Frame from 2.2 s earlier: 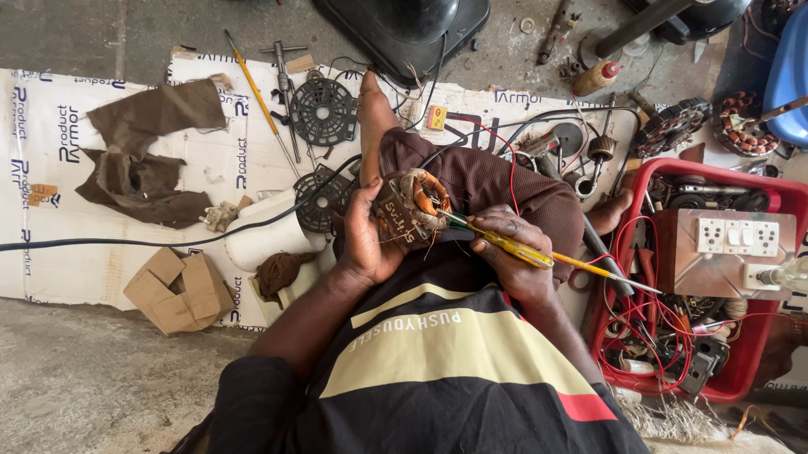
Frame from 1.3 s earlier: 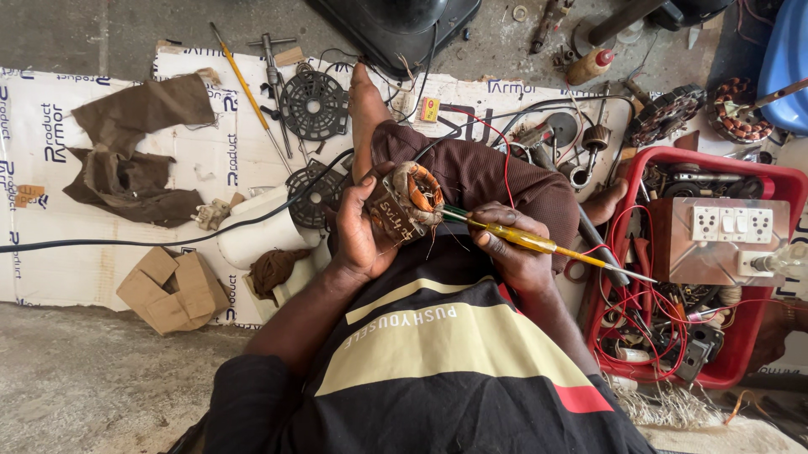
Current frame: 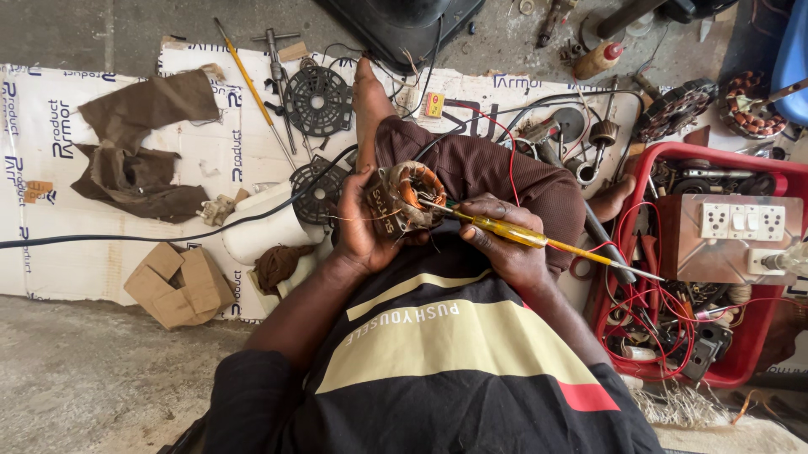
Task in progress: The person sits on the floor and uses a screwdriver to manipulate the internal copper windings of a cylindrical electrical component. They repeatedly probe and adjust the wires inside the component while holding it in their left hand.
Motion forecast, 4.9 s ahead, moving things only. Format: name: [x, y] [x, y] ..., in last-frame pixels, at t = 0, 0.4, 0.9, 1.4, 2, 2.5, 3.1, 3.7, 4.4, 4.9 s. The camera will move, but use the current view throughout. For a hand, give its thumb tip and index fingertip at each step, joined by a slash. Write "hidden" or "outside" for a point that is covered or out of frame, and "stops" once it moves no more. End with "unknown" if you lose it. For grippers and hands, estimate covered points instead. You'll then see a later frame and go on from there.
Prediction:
motor stator with copper windings: [404, 202] [404, 200] [401, 206] [390, 207] [377, 202] [375, 200] [377, 190] [396, 167] [406, 170] [394, 178]
short yellow-handled screwdriver: [492, 226] [501, 217] [603, 210] [793, 409] [565, 194] [539, 203] [587, 197] [556, 197] [512, 200] [529, 207]
left hand: [364, 169]/[414, 171] [361, 169]/[409, 173] [358, 176]/[409, 177] [350, 177]/[405, 178] [340, 175]/[405, 177] [345, 180]/[400, 172] [333, 176]/[373, 159] [354, 167]/[376, 159] [380, 178]/[381, 160] [357, 179]/[381, 152]
right hand: [463, 235]/[465, 209] [478, 223]/[479, 203] [576, 220]/[586, 181] [548, 392]/[594, 354] [523, 194]/[551, 164] [508, 211]/[528, 181] [664, 217]/[610, 185] [600, 209]/[552, 170] [560, 221]/[522, 165] [529, 224]/[532, 186]

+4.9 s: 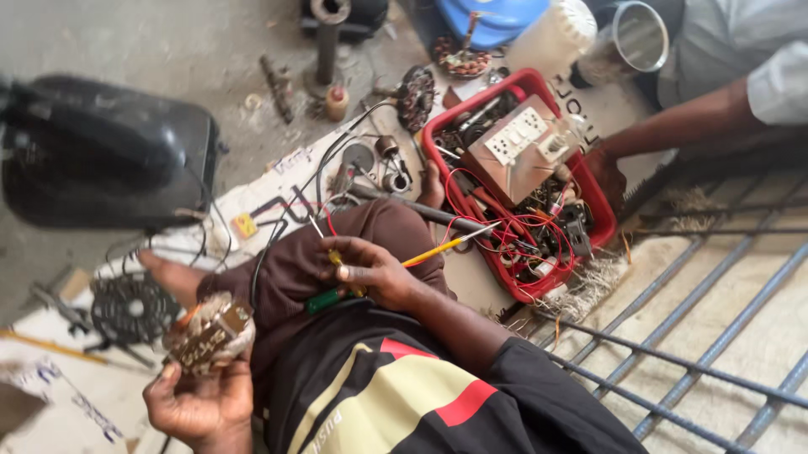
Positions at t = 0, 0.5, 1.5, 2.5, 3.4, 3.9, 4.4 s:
motor stator with copper windings: [211, 334] [219, 320] [203, 326] [209, 313] [214, 309] [204, 312] [212, 313]
short yellow-handled screwdriver: [336, 260] [358, 265] [324, 263] [338, 266] [311, 279] [294, 287] [325, 254]
left hand: [172, 368]/[183, 324] [188, 339]/[189, 296] [196, 353]/[176, 318] [211, 326]/[184, 312] [217, 317]/[188, 313] [209, 309]/[183, 316] [249, 307]/[173, 325]
right hand: [343, 272]/[327, 243] [357, 275]/[343, 249] [341, 274]/[317, 241] [333, 253]/[327, 228] [246, 287]/[248, 280] [257, 271]/[263, 267] [333, 264]/[323, 208]

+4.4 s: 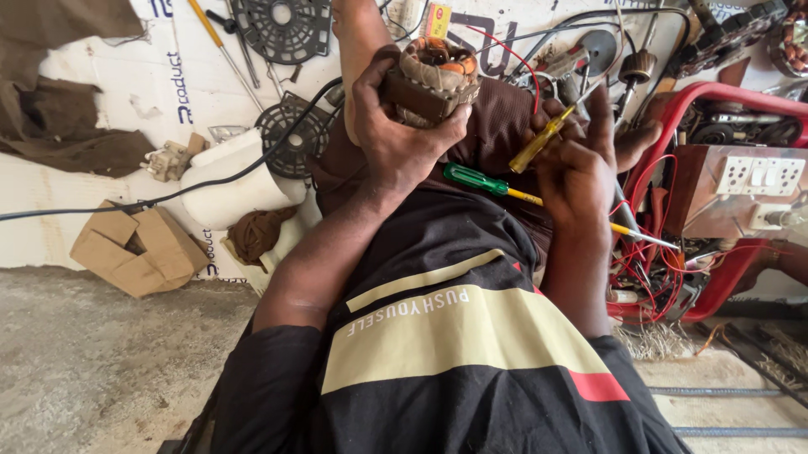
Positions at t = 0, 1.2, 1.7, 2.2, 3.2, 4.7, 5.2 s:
motor stator with copper windings: [431, 86] [447, 112] [448, 117] [453, 120] [462, 109] [419, 91] [416, 93]
short yellow-handled screwdriver: [549, 131] [563, 168] [560, 158] [530, 147] [535, 101] [512, 145] [572, 128]
left hand: [462, 115]/[392, 60] [461, 148]/[416, 84] [458, 156]/[419, 90] [462, 160]/[424, 95] [473, 148]/[447, 73] [441, 123]/[393, 56] [442, 128]/[391, 71]
right hand: [552, 151]/[599, 83] [544, 173]/[546, 149] [534, 160]/[539, 138] [502, 151]/[503, 130] [494, 96]/[527, 74] [468, 150]/[502, 126] [548, 121]/[560, 101]

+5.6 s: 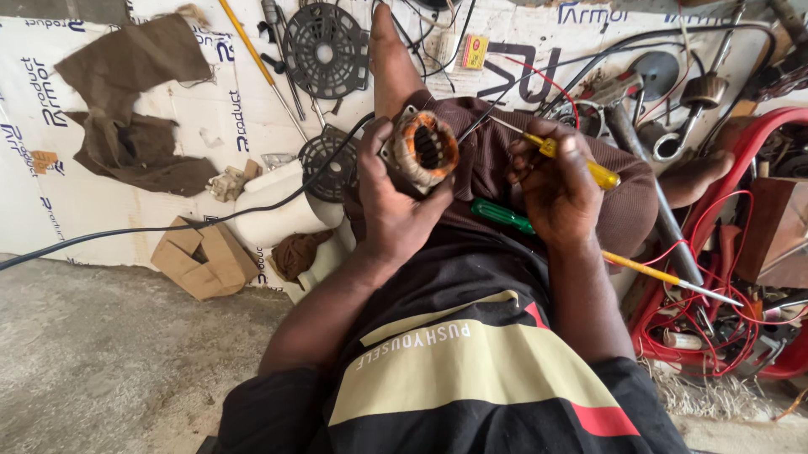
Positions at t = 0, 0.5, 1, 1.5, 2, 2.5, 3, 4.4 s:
motor stator with copper windings: [420, 151] [431, 144] [434, 143] [428, 153] [425, 156] [418, 161] [418, 164] [414, 168]
short yellow-handled screwdriver: [555, 151] [498, 165] [504, 146] [508, 155] [505, 157] [498, 168] [499, 169] [506, 169]
left hand: [451, 176]/[393, 126] [471, 168]/[403, 118] [462, 169]/[400, 117] [453, 181]/[402, 132] [452, 184]/[401, 135] [447, 191]/[391, 140] [446, 194]/[391, 144] [442, 201]/[387, 148]
right hand: [574, 144]/[542, 128] [475, 169]/[480, 153] [493, 143]/[493, 128] [499, 152]/[496, 138] [492, 154]/[490, 142] [484, 172]/[482, 156] stops

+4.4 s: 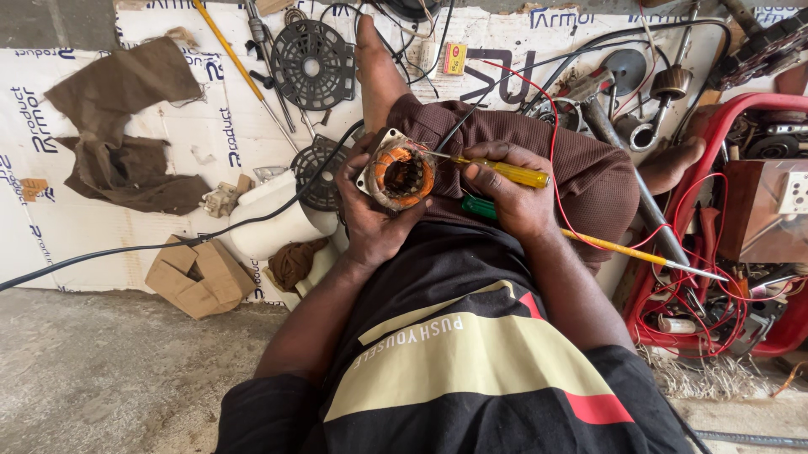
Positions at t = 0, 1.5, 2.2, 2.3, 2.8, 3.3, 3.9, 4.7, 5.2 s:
motor stator with copper windings: [398, 172] [404, 179] [403, 180] [404, 180] [408, 182] [399, 150] [431, 148] [428, 151] [366, 120]
short yellow-handled screwdriver: [487, 166] [505, 170] [502, 174] [504, 174] [563, 153] [580, 144] [540, 165] [540, 172] [555, 170]
left hand: [427, 202]/[369, 153] [432, 203]/[379, 168] [431, 203]/[378, 167] [430, 203]/[380, 168] [428, 203]/[390, 171] [421, 181]/[376, 123] [448, 169]/[407, 116] [453, 175]/[406, 123] [405, 122]/[331, 111]
right hand: [470, 171]/[470, 156] [497, 173]/[495, 160] [493, 180]/[492, 164] [496, 182]/[493, 165] [567, 154]/[558, 142] [587, 141]/[580, 132] [527, 170]/[527, 155] [523, 176]/[526, 160] [547, 173]/[551, 158]

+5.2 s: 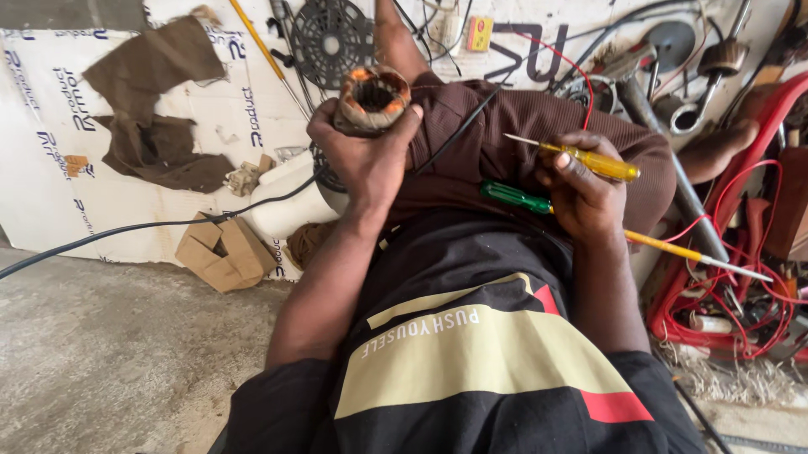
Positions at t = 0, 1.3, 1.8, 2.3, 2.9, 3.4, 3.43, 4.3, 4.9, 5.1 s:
motor stator with copper windings: [372, 103] [418, 113] [418, 117] [418, 120] [415, 120] stops
short yellow-handled screwdriver: [574, 156] [496, 124] [497, 127] [489, 127] [488, 123] [488, 121] [488, 121] [481, 112] [520, 111] [527, 93]
left hand: [413, 106]/[337, 94] [459, 143]/[377, 80] [454, 143]/[380, 89] [451, 143]/[379, 98] [451, 144]/[374, 99] [449, 143]/[372, 98] [449, 143]/[372, 98] [445, 143]/[372, 97] [444, 143]/[369, 102] [442, 142]/[370, 105]
right hand: [565, 160]/[571, 143] [487, 134]/[494, 114] [491, 129]/[496, 114] [479, 133]/[482, 115] [484, 118]/[477, 110] [481, 122]/[480, 107] [481, 121]/[479, 106] [472, 108]/[468, 102] [522, 102]/[517, 96] [544, 86]/[531, 68]

